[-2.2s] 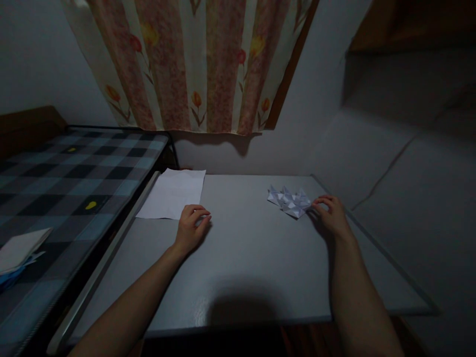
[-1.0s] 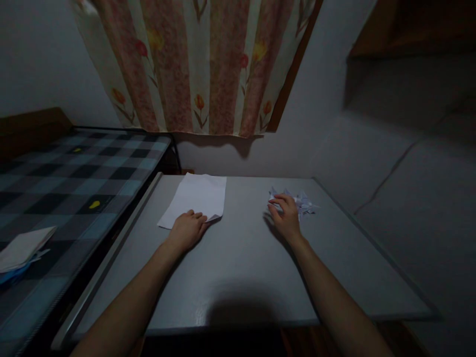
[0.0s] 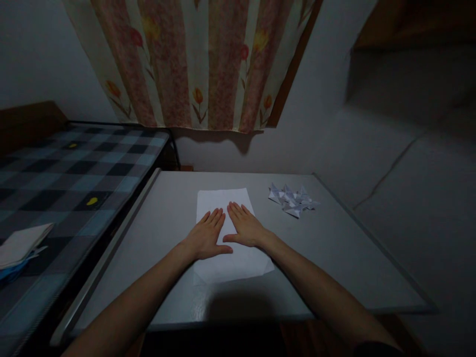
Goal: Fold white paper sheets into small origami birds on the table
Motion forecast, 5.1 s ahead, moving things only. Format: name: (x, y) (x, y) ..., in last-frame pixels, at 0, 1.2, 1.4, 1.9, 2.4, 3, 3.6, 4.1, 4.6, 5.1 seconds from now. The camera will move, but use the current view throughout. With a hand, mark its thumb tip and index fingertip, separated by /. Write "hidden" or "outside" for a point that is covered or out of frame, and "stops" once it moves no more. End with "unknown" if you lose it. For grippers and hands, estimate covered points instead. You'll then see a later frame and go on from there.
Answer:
white paper sheet: (229, 232) (228, 233) (229, 231) (229, 229) (228, 225) (223, 206) (222, 207) (221, 209) (223, 211) (222, 222)
left hand: (232, 252)/(226, 215) (194, 236)/(209, 224) (200, 239)/(209, 223) (203, 234)/(210, 223) (201, 249)/(204, 225) (195, 219)/(188, 204) (222, 224)/(219, 198) unknown
right hand: (223, 242)/(226, 208) (258, 229)/(250, 218) (255, 229)/(250, 217) (257, 230)/(249, 218) (257, 224)/(252, 224) (251, 211)/(254, 207) (214, 230)/(216, 197) (231, 228)/(233, 197) (242, 237)/(242, 208) (227, 262)/(235, 233)

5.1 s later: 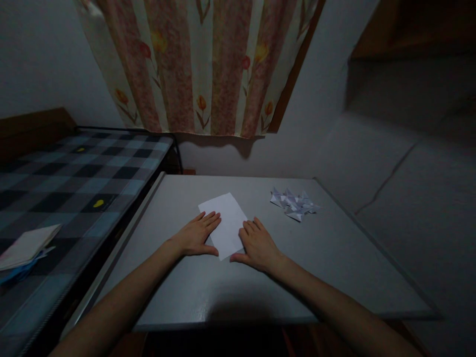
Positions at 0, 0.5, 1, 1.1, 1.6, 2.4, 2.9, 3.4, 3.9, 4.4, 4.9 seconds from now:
white paper sheet: (226, 224) (227, 225) (228, 223) (228, 223) (229, 222) (228, 211) (230, 204) (232, 212) (232, 222) (232, 222) (231, 217)
left hand: (218, 256)/(224, 221) (216, 256)/(222, 220) (213, 260)/(220, 224) (215, 257)/(221, 226) (219, 237)/(220, 227) (212, 226)/(215, 223) (208, 213)/(210, 213) (206, 221)/(215, 210) (217, 249)/(223, 220) (217, 247)/(222, 219) (211, 228)/(218, 224)
right hand: (230, 263)/(238, 236) (235, 242)/(230, 214) (234, 245)/(234, 213) (234, 244)/(233, 212) (249, 254)/(237, 218) (243, 218)/(239, 220) (244, 212)/(243, 211) (248, 207)/(248, 207) (233, 234)/(231, 212) (247, 246)/(242, 215) (254, 244)/(244, 222)

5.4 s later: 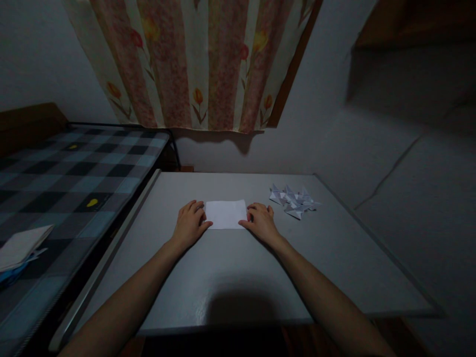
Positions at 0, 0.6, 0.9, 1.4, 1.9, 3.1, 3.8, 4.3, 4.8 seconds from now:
left hand: (210, 222)/(206, 219) (214, 230)/(219, 211) (213, 230)/(213, 211) (212, 231)/(210, 207) (212, 231)/(209, 202) (215, 230)/(219, 226) (225, 246)/(227, 226) (222, 251)/(226, 227) (197, 236)/(216, 217)
right hand: (240, 220)/(247, 221) (214, 234)/(215, 207) (222, 228)/(223, 206) (239, 226)/(242, 202) (244, 214)/(250, 190) (234, 228)/(233, 227) (229, 229)/(229, 210) (227, 242)/(233, 214) (230, 247)/(227, 220)

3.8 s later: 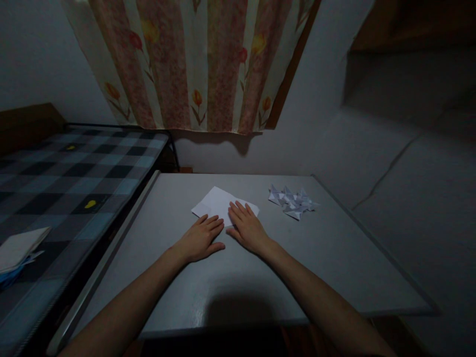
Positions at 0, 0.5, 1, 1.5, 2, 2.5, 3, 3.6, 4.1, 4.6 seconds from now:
white paper sheet: (222, 207) (221, 207) (222, 211) (219, 220) (218, 220) (219, 222) (221, 221) (224, 222) (226, 223) (227, 225)
left hand: (225, 247)/(226, 227) (221, 252)/(226, 228) (197, 237)/(215, 218) (209, 227)/(213, 210) (219, 243)/(218, 223) (221, 242)/(211, 217) (224, 241)/(216, 219) (229, 247)/(228, 230) (228, 247)/(227, 232) (226, 246)/(221, 227)
right hand: (228, 230)/(228, 211) (226, 243)/(232, 215) (229, 248)/(226, 221) unknown

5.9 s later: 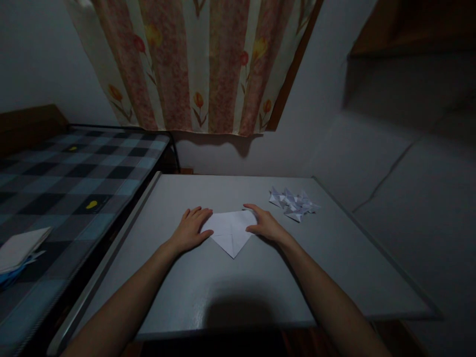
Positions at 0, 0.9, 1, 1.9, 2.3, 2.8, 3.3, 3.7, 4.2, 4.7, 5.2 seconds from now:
white paper sheet: (231, 230) (226, 219) (225, 217) (225, 217) (225, 217) (227, 217) (216, 206) (228, 195) (235, 206) (238, 207) (239, 209)
left hand: (210, 232)/(212, 212) (201, 227)/(206, 228) (203, 229)/(207, 229) (212, 233)/(222, 228) (207, 233)/(212, 230) (218, 233)/(220, 219) (208, 217)/(213, 212) (227, 211)/(231, 205) (237, 221)/(234, 205) (236, 224)/(237, 214) (228, 220)/(228, 220)
right hand: (249, 229)/(244, 205) (248, 229)/(243, 227) (244, 233)/(245, 230) (235, 232)/(225, 228) (253, 231)/(246, 233) (246, 221)/(241, 220) (242, 221)/(234, 214) (228, 223)/(227, 204) (237, 215)/(235, 206) (236, 217)/(237, 209) (243, 214)/(243, 212)

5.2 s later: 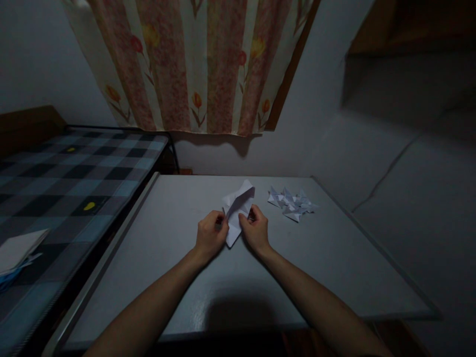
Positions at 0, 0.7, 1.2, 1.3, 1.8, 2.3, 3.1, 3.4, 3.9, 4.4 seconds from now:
white paper sheet: (237, 209) (230, 221) (229, 222) stops
left hand: (225, 221)/(225, 221) (216, 218)/(217, 208) (210, 227)/(219, 225) (210, 230)/(219, 229) (223, 236)/(231, 229) (221, 236)/(230, 231) (219, 231)/(225, 229) (219, 230)/(224, 233) (231, 240)/(225, 230) (235, 245)/(225, 229)
right hand: (241, 215)/(240, 212) (245, 218)/(240, 209) (249, 222)/(241, 221) (248, 225)/(239, 226) (243, 234)/(237, 234) (244, 238)/(233, 240) (241, 239)/(233, 240) (240, 241)/(228, 240) (244, 231)/(238, 231) (239, 230)/(239, 228)

